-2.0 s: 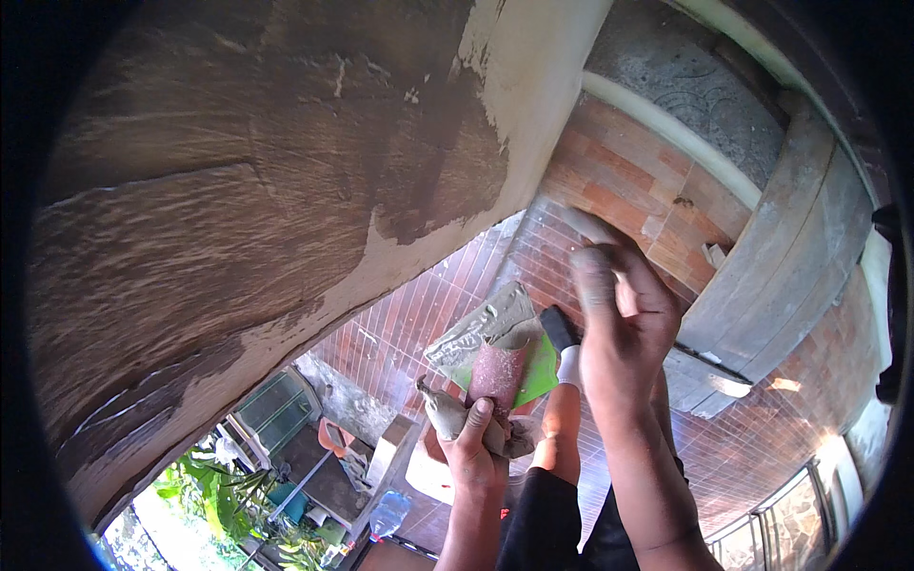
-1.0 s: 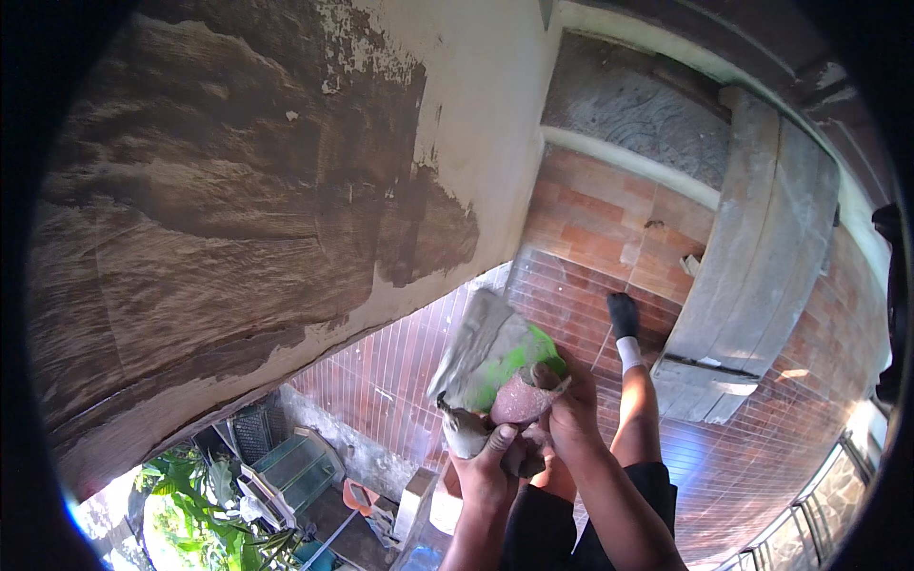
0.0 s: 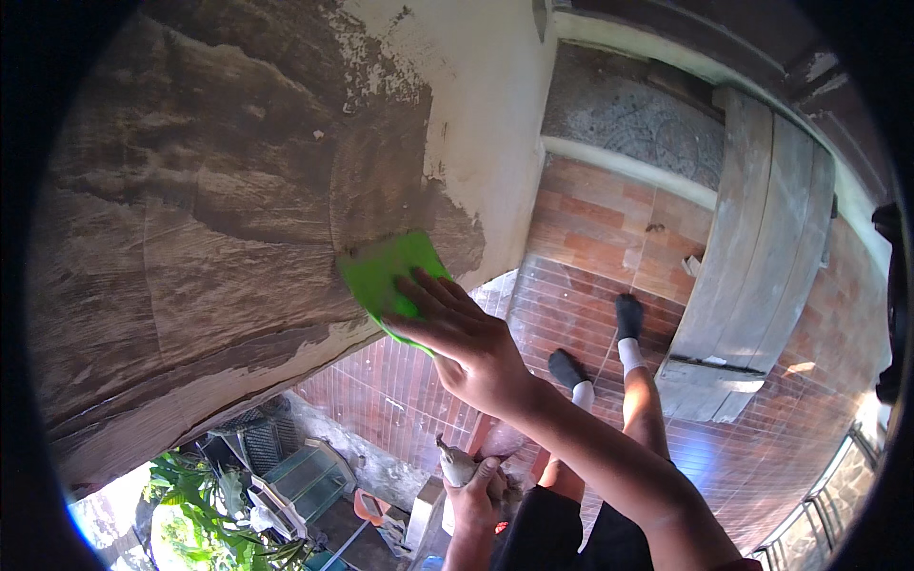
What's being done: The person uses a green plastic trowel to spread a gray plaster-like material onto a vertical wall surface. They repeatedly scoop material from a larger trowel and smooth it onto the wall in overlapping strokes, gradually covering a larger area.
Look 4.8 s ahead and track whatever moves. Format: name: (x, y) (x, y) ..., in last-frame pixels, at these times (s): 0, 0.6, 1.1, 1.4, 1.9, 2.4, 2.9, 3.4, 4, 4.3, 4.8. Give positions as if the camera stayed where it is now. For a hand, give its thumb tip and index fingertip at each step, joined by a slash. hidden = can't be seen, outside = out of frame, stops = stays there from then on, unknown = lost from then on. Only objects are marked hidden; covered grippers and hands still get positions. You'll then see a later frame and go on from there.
green plastic trowel: (396, 278) (422, 127) (498, 221) (387, 130) (469, 249) (353, 238) (359, 123) (469, 295) (154, 231) (312, 259) hidden
gray plaster bag with sandpaper piece: (464, 468) (471, 477) (464, 483) (460, 483) (460, 480) (474, 489) (526, 496) (527, 515) (436, 570) (398, 554) (364, 528)
left hand: (493, 460)/(471, 449) (490, 473)/(474, 460) (477, 478)/(465, 470) (479, 481)/(464, 468) (477, 477)/(463, 466) (490, 484)/(474, 475) (537, 492)/(527, 488) (533, 511)/(530, 506) (433, 567)/(443, 558) (397, 552)/(404, 547) (361, 529)/(371, 519)
right hand: (423, 338)/(386, 313) (452, 186)/(424, 139) (508, 255)/(502, 216) (423, 201)/(385, 150) (483, 290)/(462, 273) (390, 299)/(342, 298) (413, 206)/(359, 186) (508, 322)/(464, 308) (177, 338)/(138, 204) (318, 314)/(315, 201) unknown

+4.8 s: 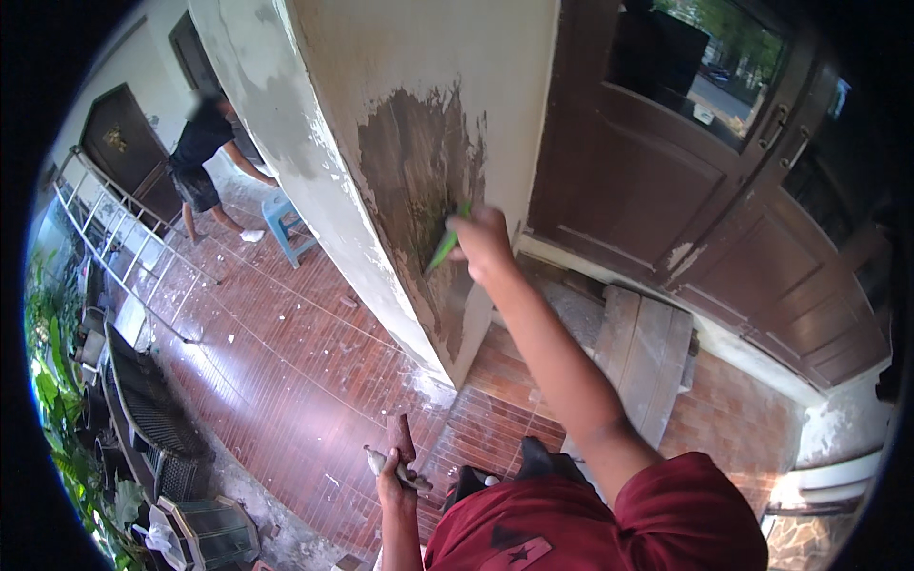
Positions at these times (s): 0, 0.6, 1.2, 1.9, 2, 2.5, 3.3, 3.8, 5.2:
green plastic trowel: (450, 238) (451, 308) (532, 188) (521, 342) (515, 339) (460, 311) (520, 261) (460, 286) (452, 351)
gray plaster bag with sandpaper piece: (390, 458) (392, 447) (419, 420) (412, 463) (407, 462) (380, 453) (407, 414) (403, 453) (431, 469)
left hand: (393, 452)/(394, 455) (394, 438)/(396, 442) (422, 413)/(423, 417) (413, 459)/(414, 464) (410, 457)/(409, 462) (383, 450)/(383, 454) (411, 411)/(411, 414) (403, 447)/(407, 449) (435, 464)/(430, 468)
right hand: (451, 223)/(451, 215) (457, 289)/(459, 284) (551, 190)/(543, 180) (531, 344)/(528, 342) (522, 342)/(519, 340) (466, 316)/(462, 313) (522, 264)/(518, 265) (458, 296)/(456, 295) (466, 373)/(461, 345)

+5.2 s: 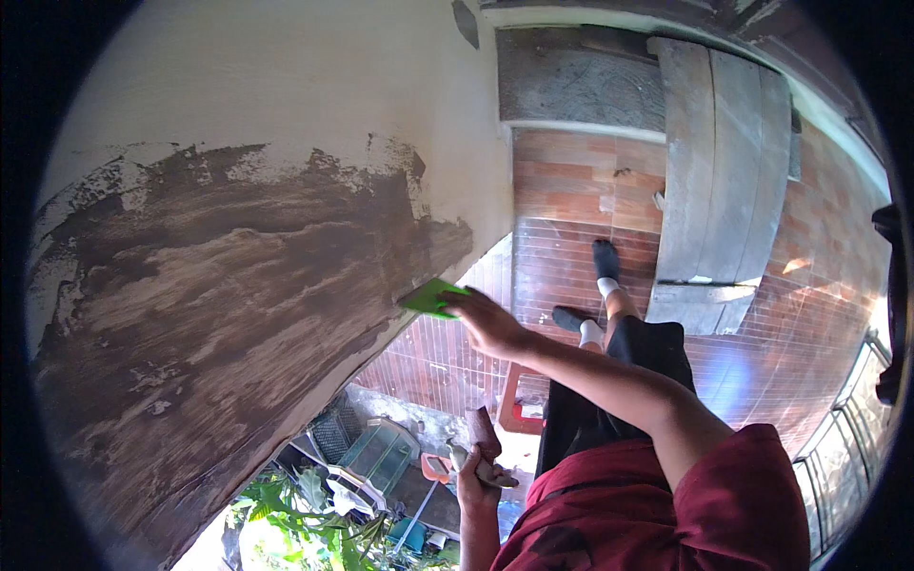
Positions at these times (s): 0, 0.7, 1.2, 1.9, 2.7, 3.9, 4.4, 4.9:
green plastic trowel: (434, 298) (468, 272) (327, 266) (458, 234) (438, 218) (506, 204) (561, 226) (549, 246)
gray plaster bag with sandpaper piece: (471, 453) (496, 392) (514, 282) (508, 285) (520, 287) (526, 281) (523, 276) (540, 288)
left hand: (472, 449)/(473, 446) (498, 389)/(501, 387) (514, 280)/(515, 275) (506, 284)/(510, 276) (520, 287)/(524, 281) (529, 281)/(532, 277) (532, 271)/(526, 268) (548, 279)/(545, 278)
right hand: (473, 309)/(441, 289) (496, 286)/(480, 273) (360, 230)/(341, 252) (485, 243)/(466, 249) (462, 217)/(444, 232) (523, 212)/(512, 208) (570, 222)/(567, 217) (557, 240)/(552, 235)

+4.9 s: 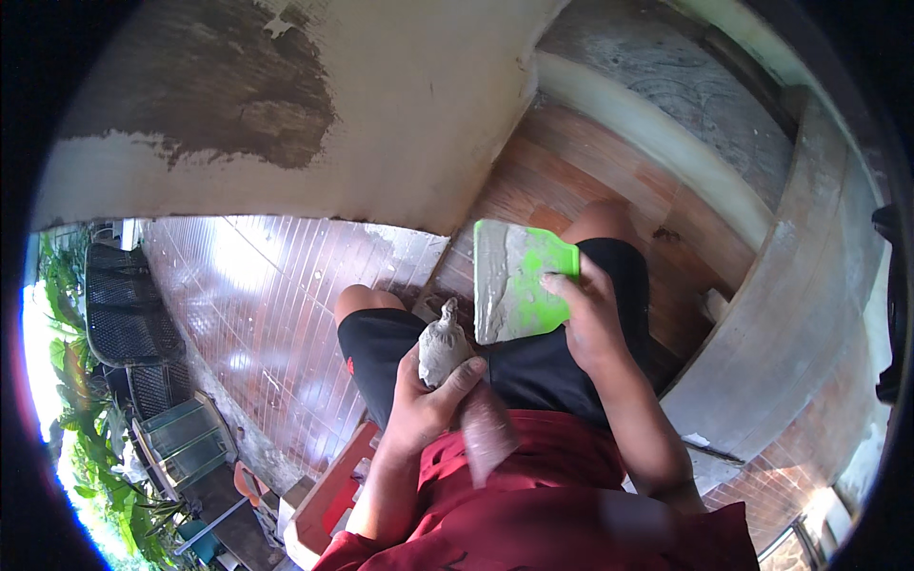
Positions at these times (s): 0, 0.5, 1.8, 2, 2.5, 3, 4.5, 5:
green plastic trowel: (520, 280) (515, 318) (510, 365) (511, 373) (513, 356) (503, 145) (516, 322) (530, 137)
gray plaster bag with sandpaper piece: (450, 371) (434, 446) (414, 420) (410, 408) (383, 443) (365, 397) (363, 432) (375, 338)
left hand: (480, 360)/(473, 352) (460, 427)/(471, 433) (438, 402)/(435, 393) (430, 384)/(430, 382) (401, 446)/(391, 401) (393, 424)/(378, 398) (378, 425)/(380, 407) (392, 330)/(397, 342)
right hand: (547, 275)/(538, 260) (550, 300)/(531, 271) (545, 344)/(521, 319) (546, 354)/(522, 332) (558, 345)/(533, 300) (555, 157)/(534, 141) (569, 302)/(531, 273) (588, 153)/(567, 131)

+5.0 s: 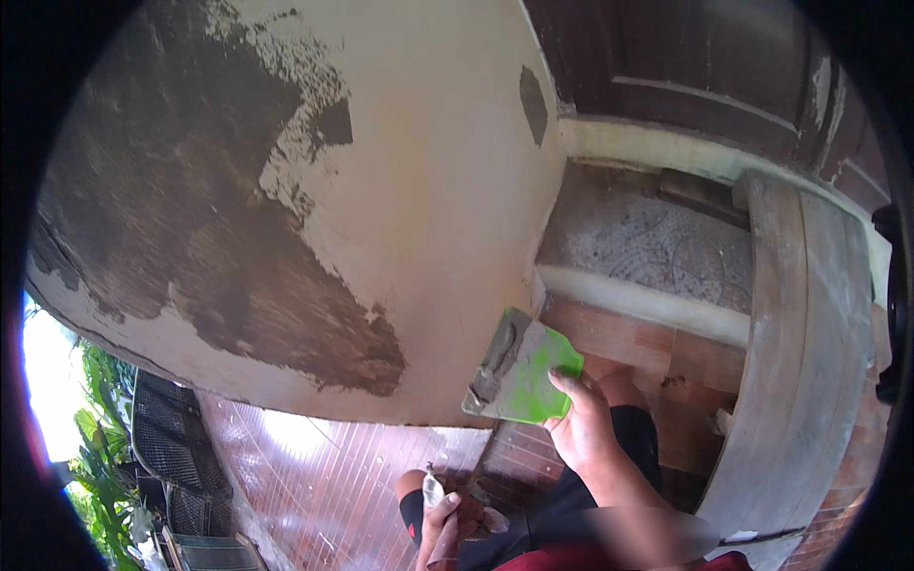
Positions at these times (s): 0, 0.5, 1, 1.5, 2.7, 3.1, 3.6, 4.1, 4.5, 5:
green plastic trowel: (523, 371) (523, 284) (512, 258) (375, 247) (395, 202) (425, 249) (418, 282) (405, 332) (365, 346) (347, 213)
gray plaster bag with sandpaper piece: (437, 501) (497, 471) (509, 465) (506, 482) (502, 467) (501, 471) (500, 483) stops
left hand: (449, 496)/(453, 504) (503, 455)/(506, 461) (511, 452)/(514, 455) (504, 463)/(520, 457) (502, 452)/(506, 455) (498, 456)/(506, 458) (502, 464)/(520, 457) (497, 463)/(515, 458) (498, 463)/(510, 461) (497, 468)/(507, 468)
right hand: (557, 374)/(546, 360) (555, 279)/(543, 268) (539, 262)/(530, 254) (395, 307)/(370, 246) (411, 266)/(393, 200) (431, 288)/(412, 233) (448, 324)/(424, 274) (434, 367)/(407, 320) (388, 385)/(351, 346) (380, 265)/(334, 240)

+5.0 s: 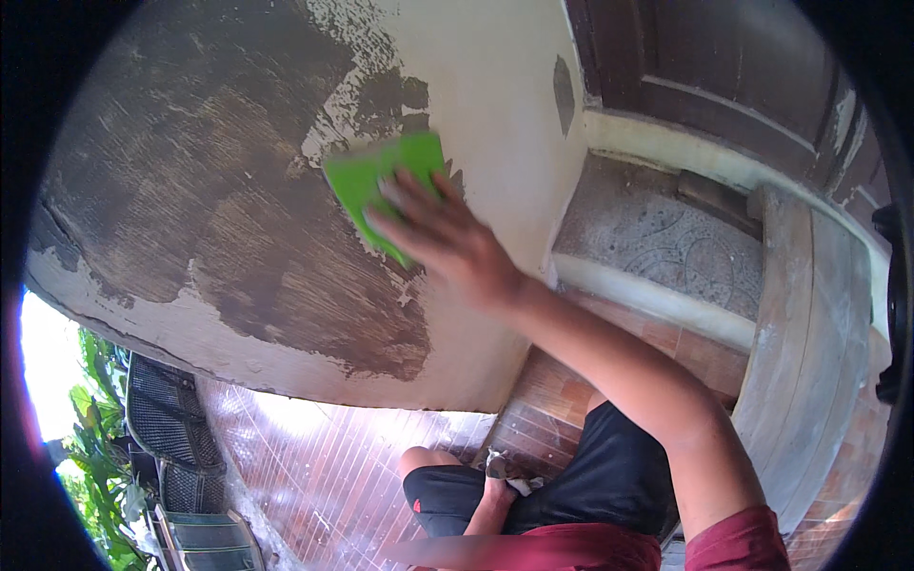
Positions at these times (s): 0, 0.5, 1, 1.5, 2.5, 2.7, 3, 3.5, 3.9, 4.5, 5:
green plastic trowel: (386, 188) (409, 127) (454, 328) (399, 164) (471, 363) (502, 209) (441, 272) (452, 238) (391, 254) (351, 163) (374, 132)
left hand: (500, 453)/(510, 453) (503, 453)/(517, 450) (510, 449)/(522, 441) (502, 447)/(520, 439) (508, 447)/(523, 440) (507, 449)/(516, 444) (506, 448)/(515, 446) (507, 449)/(519, 444) (514, 445)/(518, 449) stops
right hand: (415, 244)/(372, 216) (447, 192)/(398, 167) (479, 346)/(445, 334) (449, 218)/(388, 184) (503, 377)/(481, 356) (522, 260)/(512, 210) (469, 319)/(439, 276) (485, 287)/(453, 245) (439, 299)/(381, 272) (398, 242)/(351, 171) (423, 219)/(389, 146)

